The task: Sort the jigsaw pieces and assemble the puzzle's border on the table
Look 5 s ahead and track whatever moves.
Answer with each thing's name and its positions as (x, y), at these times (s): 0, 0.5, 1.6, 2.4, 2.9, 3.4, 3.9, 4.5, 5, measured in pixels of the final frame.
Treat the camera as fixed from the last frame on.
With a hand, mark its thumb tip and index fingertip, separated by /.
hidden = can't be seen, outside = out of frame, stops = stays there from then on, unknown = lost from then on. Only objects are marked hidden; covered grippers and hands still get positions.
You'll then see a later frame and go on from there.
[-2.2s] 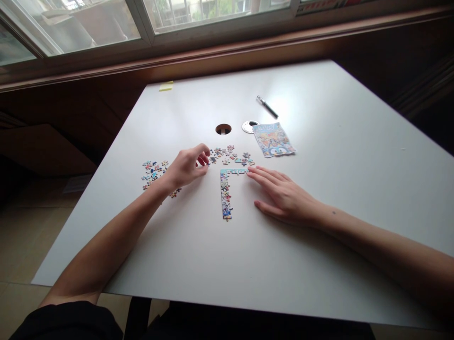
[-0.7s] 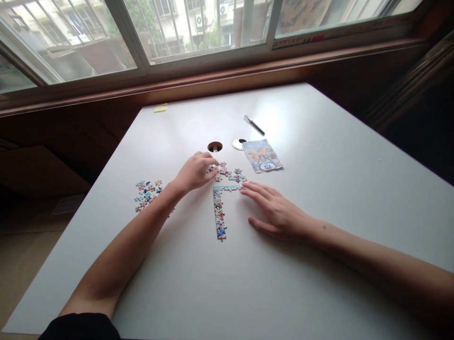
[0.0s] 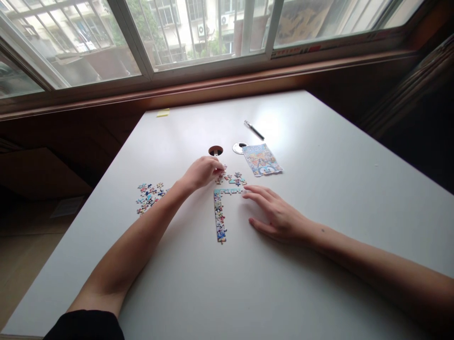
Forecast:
blue and orange corner jigsaw piece: hidden (204, 186) (198, 190) (207, 209) (231, 241) (231, 243) (231, 241) (223, 247) (223, 244)
left hand: (222, 170)/(226, 174) (205, 180)/(208, 179) (200, 190)/(199, 192) (204, 209)/(209, 213) (228, 246)/(232, 246) (228, 253)/(233, 248) (214, 238)/(223, 238) (218, 242)/(224, 244) (219, 244)/(223, 244)
right hand: (253, 219)/(242, 198) (253, 218)/(241, 199) (253, 218)/(242, 199) (253, 218)/(242, 199) (243, 252)/(236, 244) (241, 246)/(236, 248) (240, 239)/(241, 243) (231, 247)/(231, 251) (231, 244)/(232, 249)

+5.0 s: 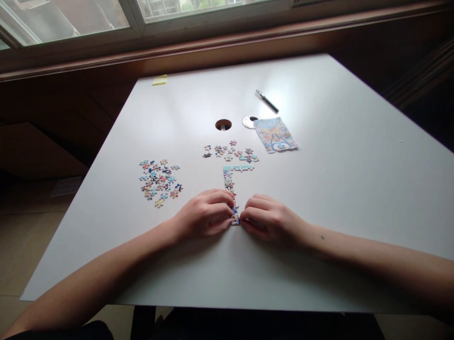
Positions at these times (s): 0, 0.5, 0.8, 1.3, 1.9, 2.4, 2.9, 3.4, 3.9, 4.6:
left hand: (231, 221)/(236, 220) (231, 219)/(236, 220) (230, 219)/(236, 220) (229, 220)/(234, 222) (233, 220)/(238, 195) (211, 165)/(213, 167) (205, 151)/(216, 148) (213, 152)/(212, 155) (218, 154)/(222, 154) (228, 149)/(232, 152)
right hand: (244, 220)/(244, 225) (247, 221)/(244, 226) (250, 224)/(246, 226) (253, 225)/(240, 221) (261, 188)/(255, 189) stops

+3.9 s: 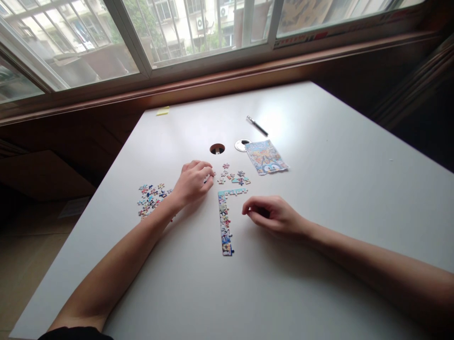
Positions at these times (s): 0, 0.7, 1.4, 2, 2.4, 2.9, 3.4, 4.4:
left hand: (211, 177)/(215, 177) (221, 172)/(225, 175) (233, 179)/(237, 181) (237, 178)/(242, 177) (202, 171)/(207, 173) (198, 181)/(196, 183) (198, 176)/(202, 176) (207, 185)/(209, 186)

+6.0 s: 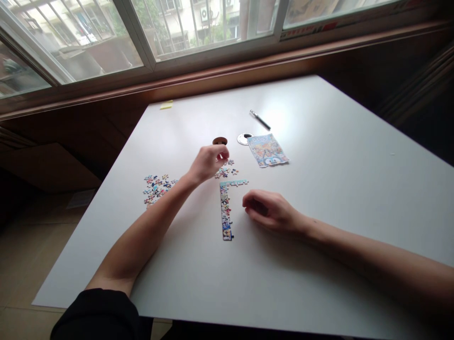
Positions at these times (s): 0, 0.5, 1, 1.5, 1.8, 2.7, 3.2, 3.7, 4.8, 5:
navy and orange edge jigsaw piece: (200, 165) (199, 165) (198, 166) (230, 177) (248, 195) (246, 199) (237, 236) stops
left hand: (225, 160)/(228, 161) (205, 174)/(204, 177) (199, 167)/(202, 167) (232, 180)/(230, 177) (251, 196)/(246, 196) (245, 198)/(245, 194) (223, 233)/(213, 235) (225, 239)/(229, 237) stops
right hand: (250, 211)/(246, 210) (250, 211)/(247, 210) (250, 212)/(247, 210) (248, 202)/(249, 196) (250, 198)/(251, 196) (251, 202)/(249, 199) (245, 240)/(244, 236) (245, 237)/(243, 235) stops

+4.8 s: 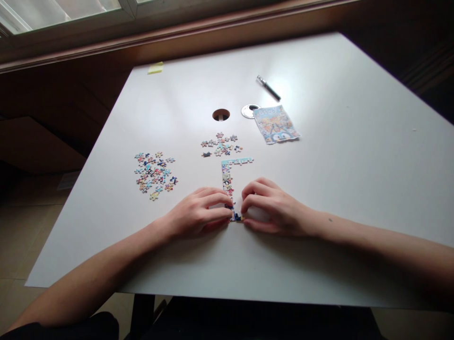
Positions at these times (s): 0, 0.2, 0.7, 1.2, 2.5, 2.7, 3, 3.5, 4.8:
right hand: (246, 220)/(244, 215) (247, 221)/(244, 216) (249, 220)/(245, 220) (249, 221)/(243, 223) (252, 215)/(248, 219) (252, 216)/(244, 219) (250, 220)/(243, 221) (258, 214)/(258, 223) (255, 214)/(254, 222)

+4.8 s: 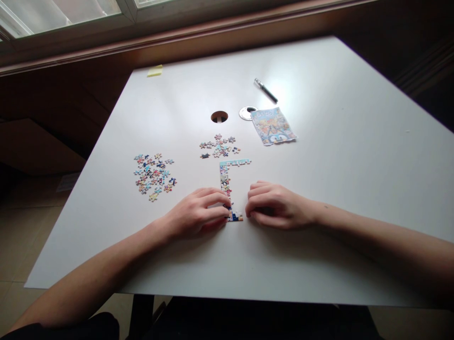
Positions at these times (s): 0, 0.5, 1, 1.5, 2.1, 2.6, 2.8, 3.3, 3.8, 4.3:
left hand: (225, 219)/(230, 218) (224, 219)/(240, 219) (225, 220)/(237, 220) (221, 217)/(235, 216) (228, 216)/(228, 176) (226, 212)/(227, 174) (219, 195)/(220, 169) (207, 152)/(208, 148) (207, 155)/(207, 155) (204, 156)/(206, 152)
right hand: (252, 213)/(251, 222) (253, 214)/(249, 221) (253, 214)/(249, 221) (254, 214)/(250, 220) (250, 185)/(243, 167) (249, 186)/(243, 167) (251, 181)/(245, 164) (241, 146)/(236, 142) (239, 143)/(233, 146) (239, 147)/(236, 145)

